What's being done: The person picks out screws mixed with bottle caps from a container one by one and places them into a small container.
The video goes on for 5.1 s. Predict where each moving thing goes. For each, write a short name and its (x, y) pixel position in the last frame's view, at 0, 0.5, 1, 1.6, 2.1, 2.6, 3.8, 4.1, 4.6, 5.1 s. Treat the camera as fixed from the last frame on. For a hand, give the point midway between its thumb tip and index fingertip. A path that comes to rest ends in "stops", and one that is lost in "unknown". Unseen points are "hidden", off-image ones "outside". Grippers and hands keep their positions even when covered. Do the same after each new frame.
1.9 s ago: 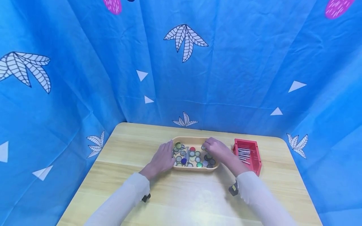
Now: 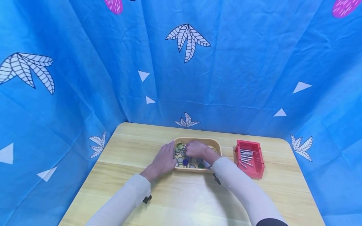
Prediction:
long silver screw: hidden hidden (187, 155) (190, 153) (194, 153) (201, 151) (222, 150) (231, 149) (243, 151) (247, 151)
right hand: (188, 155) (188, 154) (188, 153) (192, 149) (196, 148) (203, 149) (224, 153) (233, 152) (244, 152) (247, 152)

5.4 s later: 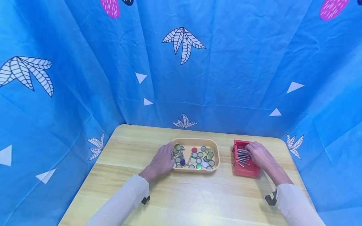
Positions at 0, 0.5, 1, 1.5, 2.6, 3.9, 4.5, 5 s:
long silver screw: (189, 159) (189, 159) (189, 159) (189, 159) (189, 159) (189, 158) (190, 155) (195, 153)
right hand: (245, 151) (247, 152) (246, 152) (239, 144) (192, 152) (188, 159) (193, 153) (196, 151)

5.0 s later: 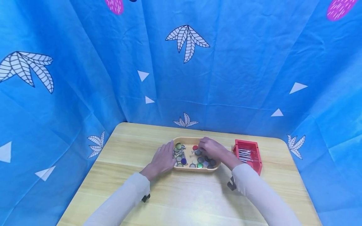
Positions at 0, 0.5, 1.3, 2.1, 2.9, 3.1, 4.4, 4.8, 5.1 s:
long silver screw: (196, 153) (205, 149) (224, 145) (244, 149) (244, 150) (243, 150) hidden hidden hidden
right hand: (197, 150) (205, 147) (225, 146) (244, 150) (247, 155) (246, 155) (224, 143) (205, 149) (195, 152)

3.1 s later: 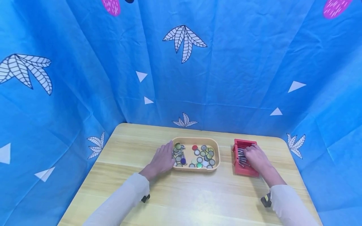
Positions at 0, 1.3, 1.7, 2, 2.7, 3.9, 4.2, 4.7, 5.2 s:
long silver screw: (183, 156) (183, 156) (183, 156) (183, 156) hidden (186, 153) (186, 154) (190, 153) (195, 153)
right hand: (245, 155) (222, 143) (204, 149) (194, 152) (184, 159) (186, 157) (185, 157) (193, 153) (197, 152)

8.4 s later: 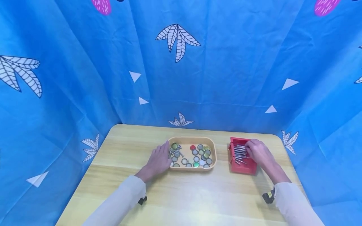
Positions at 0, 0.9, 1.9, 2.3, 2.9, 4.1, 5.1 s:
right hand: (245, 148) (242, 148) (231, 138) (215, 136) (189, 139) (179, 151) (180, 150)

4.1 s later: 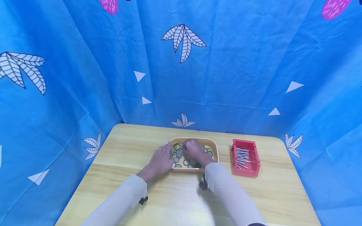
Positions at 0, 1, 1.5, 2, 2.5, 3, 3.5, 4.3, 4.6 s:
silver screw: (181, 149) (182, 148) (183, 146) (187, 146) (198, 145) (209, 145) (220, 144) (235, 147) (241, 148)
right hand: (182, 151) (182, 151) (183, 150) (189, 148) (198, 147) (208, 147) (219, 147) (237, 149) (242, 150)

